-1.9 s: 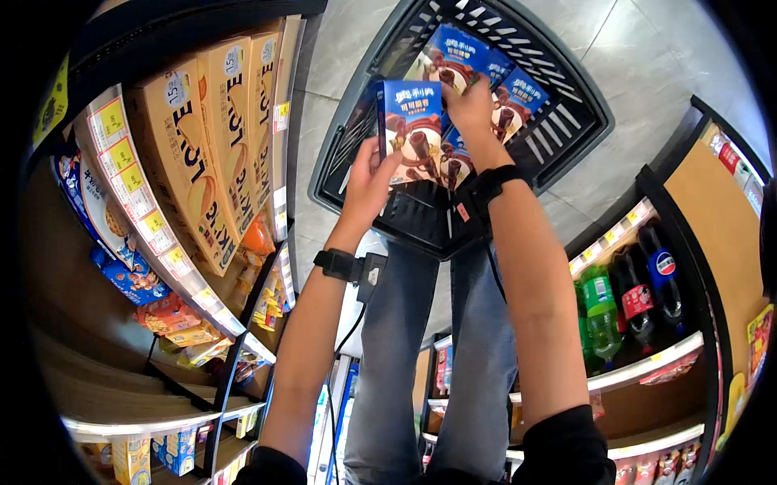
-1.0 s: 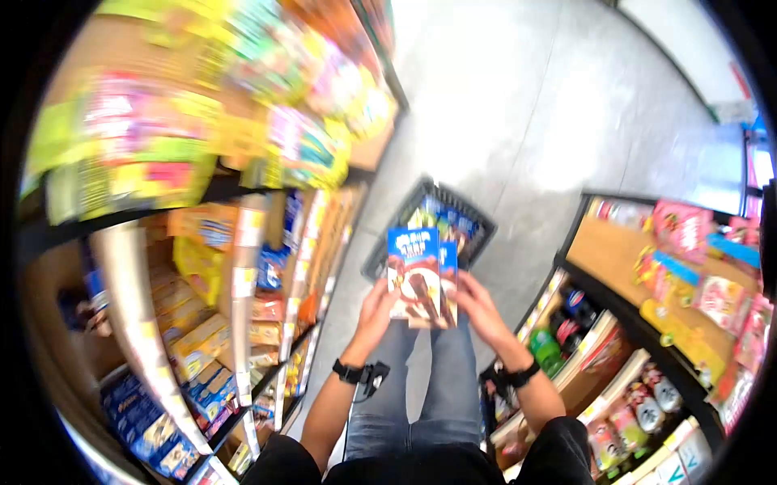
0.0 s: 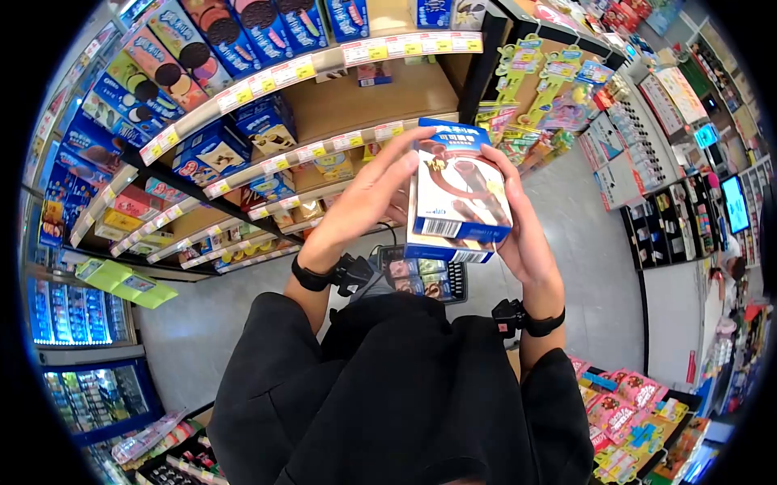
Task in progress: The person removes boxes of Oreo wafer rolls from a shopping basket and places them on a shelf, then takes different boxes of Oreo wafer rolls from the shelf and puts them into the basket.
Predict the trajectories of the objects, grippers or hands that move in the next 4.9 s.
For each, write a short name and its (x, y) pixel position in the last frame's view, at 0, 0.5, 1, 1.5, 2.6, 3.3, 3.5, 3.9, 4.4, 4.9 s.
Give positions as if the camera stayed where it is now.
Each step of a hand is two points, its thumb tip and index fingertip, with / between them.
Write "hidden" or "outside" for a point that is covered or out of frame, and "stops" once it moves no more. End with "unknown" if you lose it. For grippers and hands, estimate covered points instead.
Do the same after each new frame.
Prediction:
blue Oreo chocolate wafer roll box: (461, 184) (502, 182) (503, 196) (508, 186) (519, 175) (509, 159) (509, 159) (504, 157) (477, 178) (472, 177)
blue Oreo chocolate wafer roll box: (447, 247) (487, 231) (488, 246) (462, 196) (445, 193) (488, 210) (487, 210) (484, 208) (459, 228) (448, 213)
left hand: (412, 155)/(430, 137) (453, 147)/(467, 135) (457, 181)/(465, 143) (461, 194)/(450, 144) (458, 155)/(464, 132) (499, 125)/(493, 103) (498, 123)/(501, 106) (492, 125)/(492, 105) (422, 129)/(426, 117) (330, 66)/(317, 67)
right hand: (516, 173)/(481, 149) (553, 173)/(516, 149) (555, 187)/(518, 159) (524, 212)/(534, 174) (542, 205)/(555, 160) (549, 171)/(543, 138) (552, 172)/(542, 137) (547, 168)/(533, 134) (502, 179)/(506, 149) (490, 186)/(498, 152)

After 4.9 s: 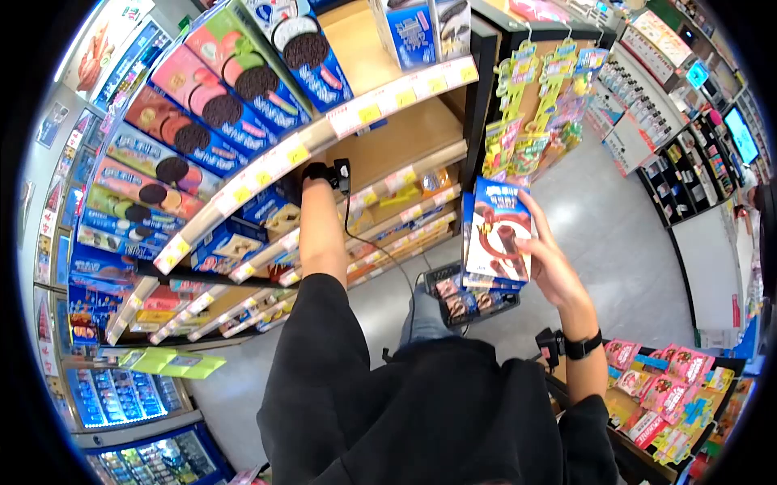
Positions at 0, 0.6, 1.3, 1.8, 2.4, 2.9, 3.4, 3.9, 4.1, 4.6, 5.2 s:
blue Oreo chocolate wafer roll box: (500, 233) (487, 198) (576, 229) (613, 238) (641, 234) (608, 236) (588, 224) (576, 215) (570, 218) (560, 225) (561, 245)
blue Oreo chocolate wafer roll box: (483, 276) (473, 244) (549, 253) (583, 250) (607, 245) (586, 258) (572, 258) (558, 265) (555, 283) (549, 289) (528, 298)
blue Oreo chocolate wafer roll box: hidden hidden (508, 288) (557, 273) (578, 320) (590, 388) (575, 330) (562, 325) (543, 304) (527, 301) (523, 299)
left hand: (318, 123)/(306, 126) (328, 117)/(314, 120) (482, 222)/(496, 206) (540, 298)/(520, 221) (513, 276)/(516, 247) (534, 312)/(573, 301) (535, 297)/(541, 236) (547, 296)/(529, 225) (541, 281)/(518, 223) (538, 292)/(510, 221) (513, 282)/(490, 220)
right hand: (521, 243)/(520, 196) (508, 203)/(509, 166) (606, 234)/(589, 193) (637, 250)/(619, 206) (667, 253)/(657, 206) (628, 236)/(587, 223) (619, 227)/(600, 199) (609, 224)/(602, 195) (603, 231)/(604, 195) (593, 234)/(593, 196) (584, 263)/(600, 210)

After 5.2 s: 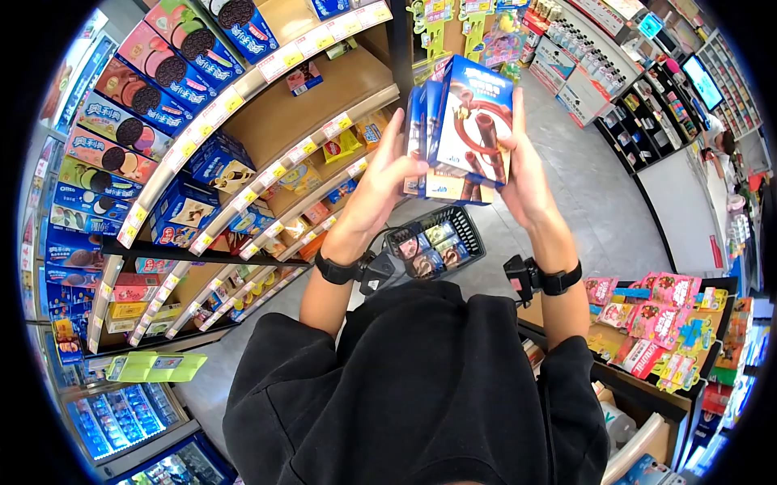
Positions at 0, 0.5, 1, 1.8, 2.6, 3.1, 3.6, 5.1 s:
blue Oreo chocolate wafer roll box: (474, 121) (409, 186) (335, 139) (279, 122) (267, 136) stops
blue Oreo chocolate wafer roll box: hidden hidden hidden hidden hidden hidden (443, 225) (432, 239)
blue Oreo chocolate wafer roll box: hidden hidden hidden hidden hidden hidden (464, 218) (461, 239)
left hand: (424, 156)/(405, 121) (397, 183)/(394, 164) (325, 141)/(312, 128) (283, 126)/(269, 118) (270, 146)/(248, 135) (280, 162)/(253, 154) (389, 236)/(392, 226) (422, 262)/(416, 254)
right hand: (501, 134)/(515, 95) (418, 193)/(435, 145) (338, 142)/(340, 123) (292, 132)/(285, 111) (287, 143)/(289, 146) (301, 133)/(293, 97) (436, 245)/(434, 238) (454, 246)/(458, 241)

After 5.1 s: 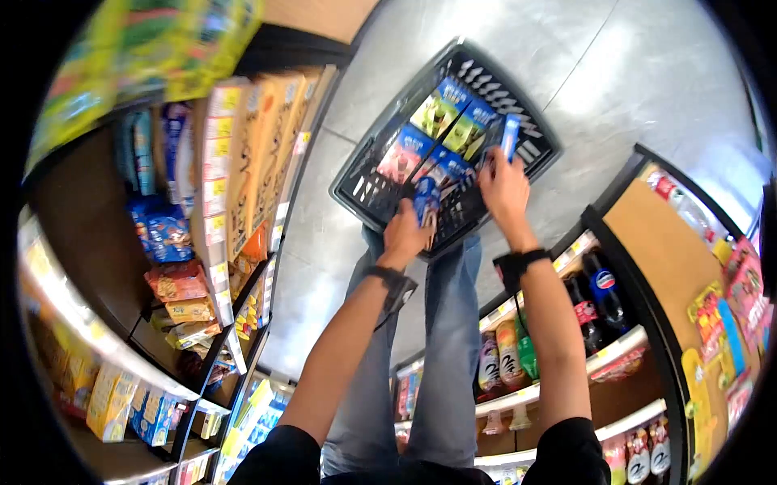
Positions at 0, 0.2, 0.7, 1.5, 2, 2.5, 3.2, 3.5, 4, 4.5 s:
blue Oreo chocolate wafer roll box: (425, 204) (421, 346) hidden hidden hidden hidden hidden hidden hidden hidden
blue Oreo chocolate wafer roll box: (500, 143) (536, 242) hidden hidden hidden hidden hidden hidden hidden hidden
left hand: (428, 227)/(409, 208) (414, 284)/(407, 230) unknown
right hand: (489, 169)/(494, 151) (535, 299)/(581, 242) unknown

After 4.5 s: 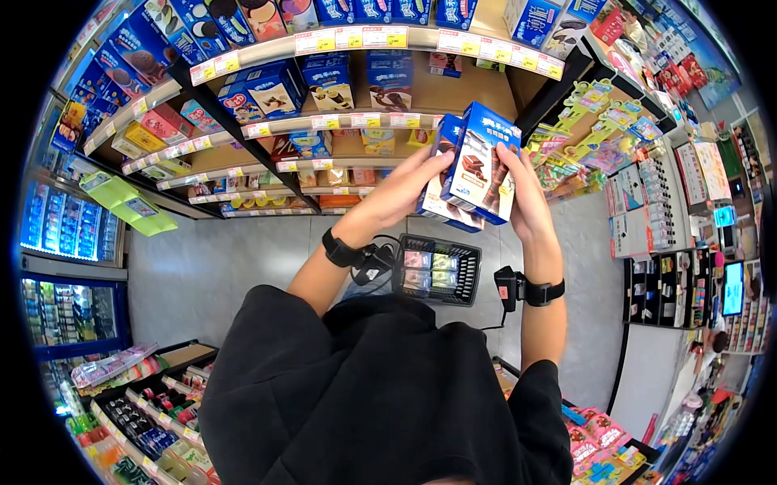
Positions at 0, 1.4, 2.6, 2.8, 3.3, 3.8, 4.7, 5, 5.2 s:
blue Oreo chocolate wafer roll box: (439, 182) (383, 97) (380, 72) (379, 74) (384, 71) (386, 69) (377, 76) stops
left hand: (448, 152)/(461, 150) (383, 115)/(375, 96) (385, 94)/(363, 73) (389, 95)/(360, 80) (404, 91)/(356, 70) (405, 84)/(365, 67) (390, 94)/(353, 86) stops

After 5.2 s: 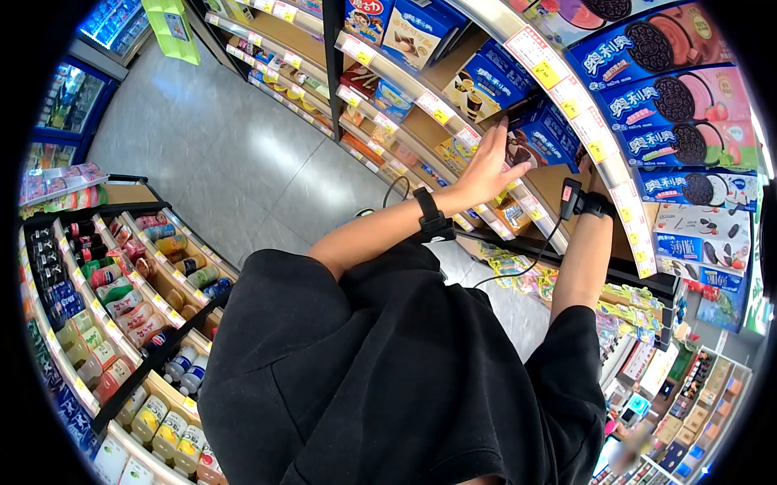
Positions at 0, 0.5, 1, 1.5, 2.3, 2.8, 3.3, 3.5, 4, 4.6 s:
left hand: (528, 165)/(504, 118) (529, 165)/(505, 119) (524, 158)/(509, 121) (518, 147)/(509, 119) (519, 148)/(511, 125) (501, 189)/(495, 148) (404, 271)/(406, 269) (385, 262)/(384, 261) (375, 260)/(382, 256) (389, 267)/(397, 259)

